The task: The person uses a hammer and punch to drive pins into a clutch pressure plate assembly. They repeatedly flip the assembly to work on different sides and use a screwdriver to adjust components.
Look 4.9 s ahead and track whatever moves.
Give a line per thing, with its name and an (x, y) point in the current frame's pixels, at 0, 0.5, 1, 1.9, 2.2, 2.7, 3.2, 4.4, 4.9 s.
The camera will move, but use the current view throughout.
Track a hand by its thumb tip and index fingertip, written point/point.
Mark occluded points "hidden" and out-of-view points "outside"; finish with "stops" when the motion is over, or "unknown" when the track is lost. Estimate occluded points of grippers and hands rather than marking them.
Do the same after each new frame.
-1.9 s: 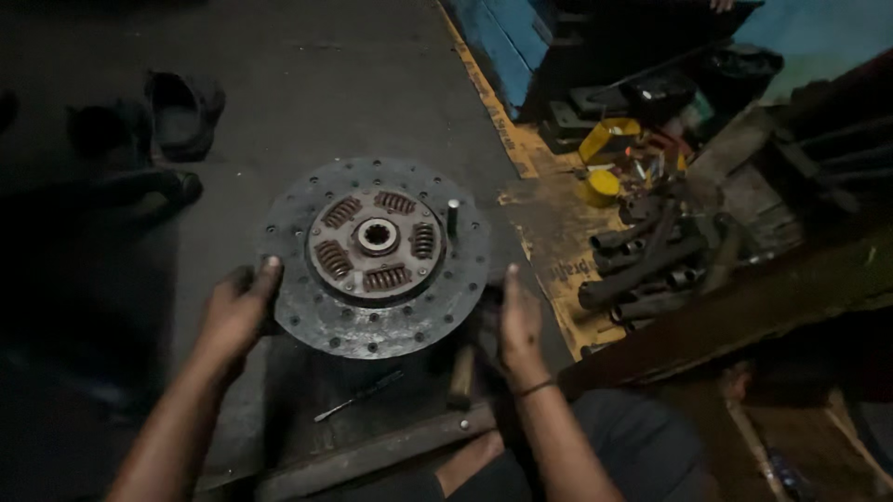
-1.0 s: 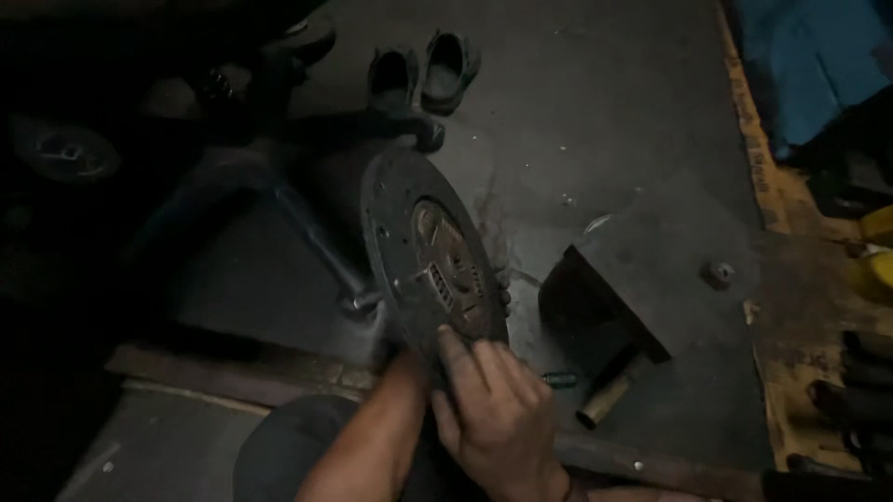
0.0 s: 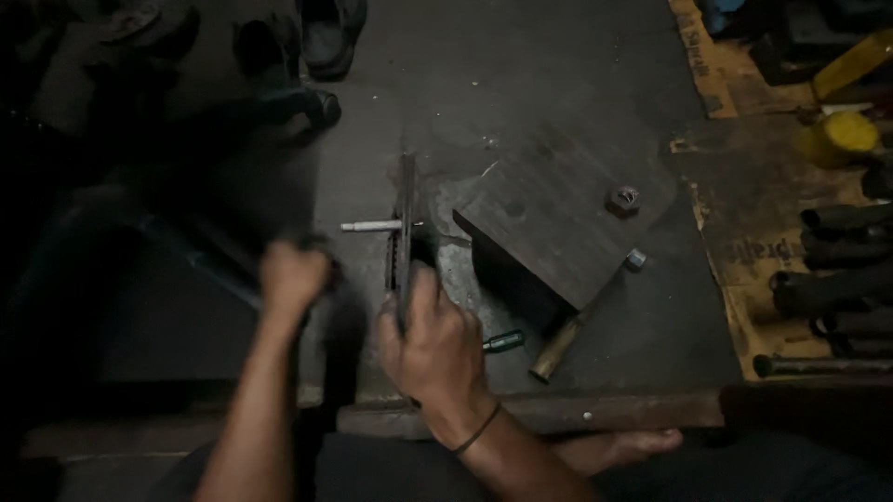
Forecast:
round clutch disc with springs: (405, 251) (365, 276) (366, 291) (370, 290) (378, 291) (373, 300) (372, 301) (365, 308) (362, 295)
wooden-handled hammer: (567, 339) (567, 339) (584, 326) (739, 282) (744, 293) (493, 328) (421, 341) (410, 359) (408, 329)
left hand: (328, 250)/(324, 241) (294, 237)/(306, 215) (316, 247)/(324, 237) (344, 228)/(337, 248) (350, 244)/(340, 224) (331, 311)/(338, 253) (348, 306)/(345, 277) (330, 356)/(341, 279) (287, 240)/(291, 257)
right hand: (384, 304)/(412, 273) (426, 330)/(428, 317) (600, 304)/(637, 300) (744, 272)/(748, 276) (762, 248)/(778, 254) (473, 290)/(490, 266) (409, 315)/(418, 277) (387, 341)/(400, 295) (392, 310)/(419, 255)

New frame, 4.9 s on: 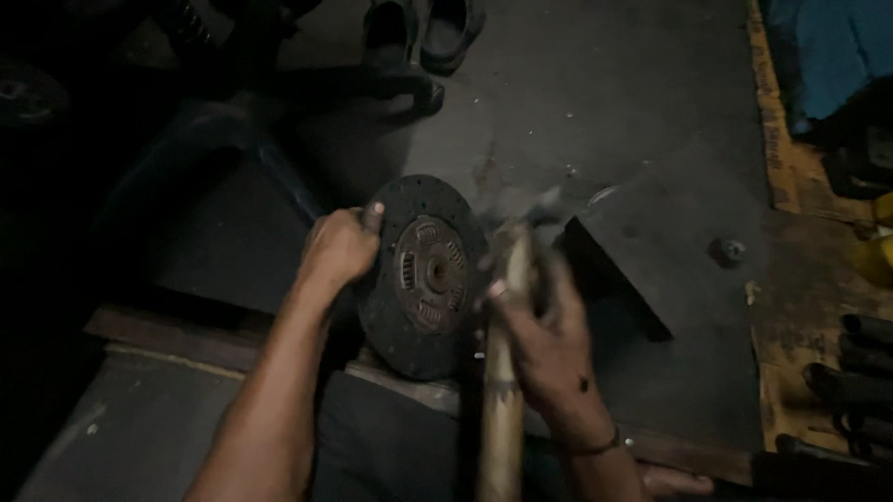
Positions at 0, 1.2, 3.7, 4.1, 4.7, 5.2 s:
round clutch disc with springs: (427, 276) (430, 280) (480, 282) (453, 328) (472, 368) (466, 352)
wooden-handled hammer: (511, 314) (524, 318) hidden (573, 378) stops
left hand: (379, 205)/(369, 222) (375, 216)/(363, 223) (190, 295)/(176, 297) (246, 256)/(267, 255) (418, 247)/(432, 255) (382, 210)/(397, 213)
right hand: (491, 293)/(514, 252) (508, 295)/(505, 281) (503, 314)/(512, 304) (445, 402)/(457, 366) (483, 470)/(477, 422) (494, 231)/(510, 200)

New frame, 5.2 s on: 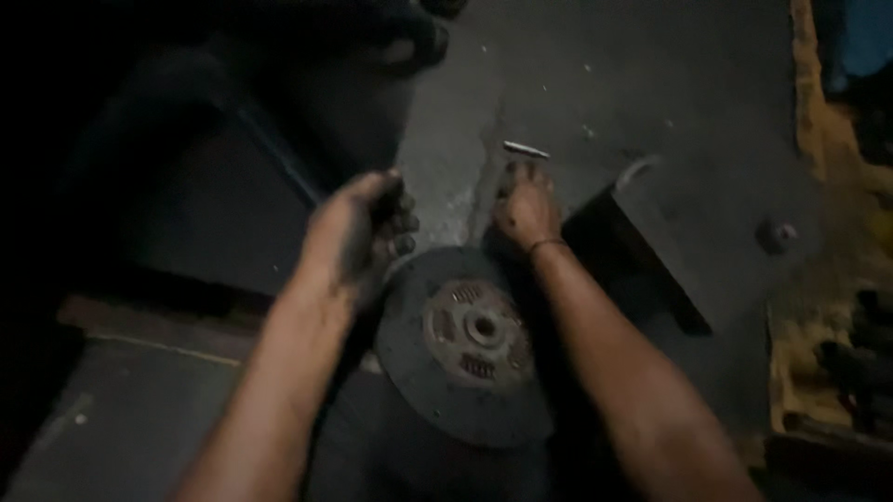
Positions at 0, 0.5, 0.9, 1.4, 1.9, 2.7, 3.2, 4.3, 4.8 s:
round clutch disc with springs: (470, 342) (470, 342) (470, 342) (478, 300) stops
small steel punch: (526, 149) (520, 126) (503, 196) (472, 328) (479, 330) (485, 356) (488, 373) (459, 379) (450, 371)
left hand: (383, 176)/(401, 180) (395, 157)/(402, 164) (371, 139)/(395, 149) (427, 210)/(398, 188) (423, 246)/(411, 219) (416, 270)/(414, 253) (412, 275)/(419, 244) (408, 270)/(415, 251) (411, 267)/(416, 252)
right hand: (501, 195)/(519, 161) (514, 136)/(536, 114) (472, 236)/(491, 196) (471, 337)/(466, 314) (485, 337)/(478, 319) (467, 364)/(468, 349) (483, 379)/(493, 368) (471, 381)/(471, 377) (472, 382)/(474, 362)

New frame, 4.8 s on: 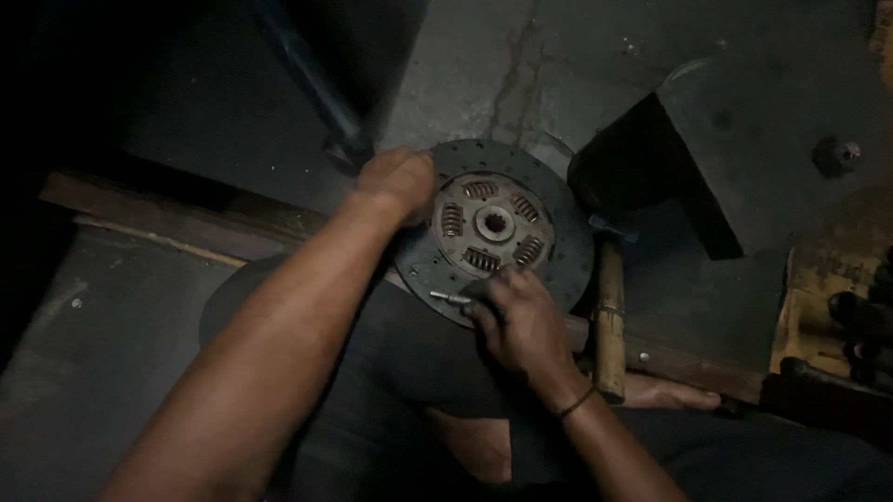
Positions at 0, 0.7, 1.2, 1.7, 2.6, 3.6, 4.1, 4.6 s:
round clutch disc with springs: (493, 231) (481, 226) (509, 160) (531, 138) (567, 171) (639, 118) (627, 136) (545, 186)
small steel punch: (452, 298) (487, 277) (517, 258) (794, 168) hidden (818, 197) (813, 218) (745, 316)
left hand: (417, 188)/(423, 173) (415, 166)/(394, 169) (429, 98)/(432, 82) (397, 72)/(440, 110) (470, 50)/(442, 101) outside/(539, 50) (555, 12)/(539, 45) (442, 43)/(423, 73)
right hand: (474, 312)/(478, 292) (528, 276)/(540, 247) (512, 219)/(541, 205) (711, 114)/(702, 128) (777, 237)/(744, 242) (798, 169)/(763, 176) (802, 183)/(770, 180) (719, 271)/(701, 261)

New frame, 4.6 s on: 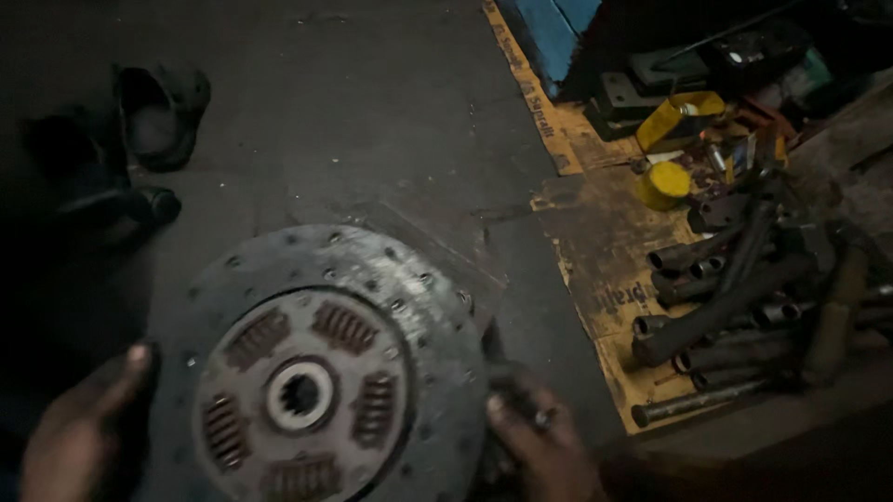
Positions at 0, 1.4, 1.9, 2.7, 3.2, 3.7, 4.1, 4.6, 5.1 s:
round clutch disc with springs: (318, 390) (354, 333) (360, 322) (370, 312) (367, 312) (361, 308) (365, 301) (367, 300) (374, 292)
small steel punch: (539, 416) (554, 326) (553, 290) (486, 290) (482, 260) (459, 247) (457, 240) (466, 259) (466, 253)
wooden-handled hammer: outside outside outside outside outside outside (466, 492) outside hidden
left hand: (139, 338)/(150, 358) (213, 288)/(218, 311) (442, 287)/(453, 241) (454, 280)/(462, 229) (484, 274)/(468, 240) (461, 260)/(451, 221) (463, 255)/(441, 207) (475, 270)/(469, 222) (471, 264)/(456, 208)
right hand: (488, 393)/(487, 376) (511, 307)/(501, 320) (531, 299)/(548, 290) (506, 273)/(509, 232) (538, 214)/(541, 209) (465, 362)/(460, 338) (427, 404)/(423, 406) (577, 333)/(599, 288) (553, 300)/(576, 237)

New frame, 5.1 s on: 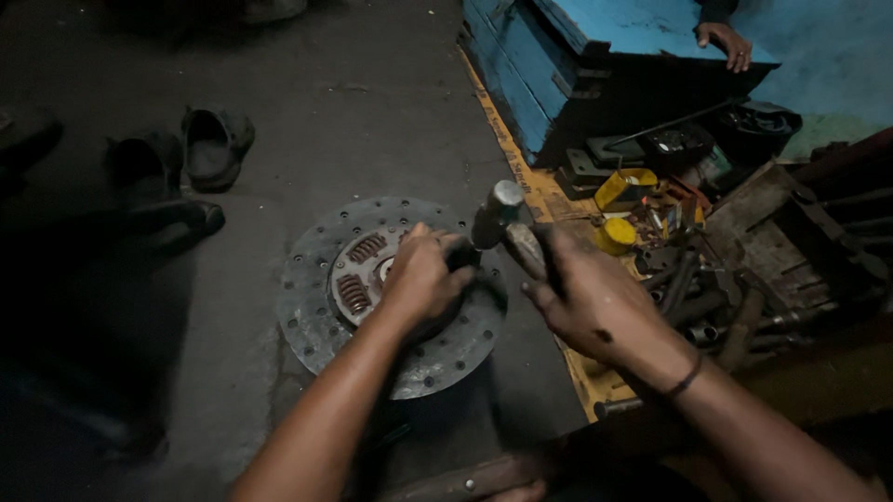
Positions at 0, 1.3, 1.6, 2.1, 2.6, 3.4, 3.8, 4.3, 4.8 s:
round clutch disc with springs: (392, 294) (409, 284) (404, 285) (399, 286) (396, 286) (406, 289) (404, 289) (415, 289) (413, 294)
wooden-handled hammer: (523, 244) (502, 257) (503, 205) (519, 257) (515, 257) (534, 255) (530, 260) (525, 265) (525, 382)
left hand: (469, 276)/(459, 235) (472, 263)/(465, 240) (473, 264)/(463, 240) (451, 254)/(456, 224) (454, 267)/(462, 227) (442, 254)/(442, 231) (445, 253)/(438, 229) (457, 253)/(450, 228) (450, 260)/(444, 232)
right hand: (532, 290)/(548, 249) (554, 304)/(556, 252) (545, 241)/(562, 171) (548, 292)/(556, 235) (536, 288)/(552, 228) (569, 295)/(578, 250) (628, 201)/(659, 127) (549, 314)/(568, 267) (523, 345)/(525, 331)

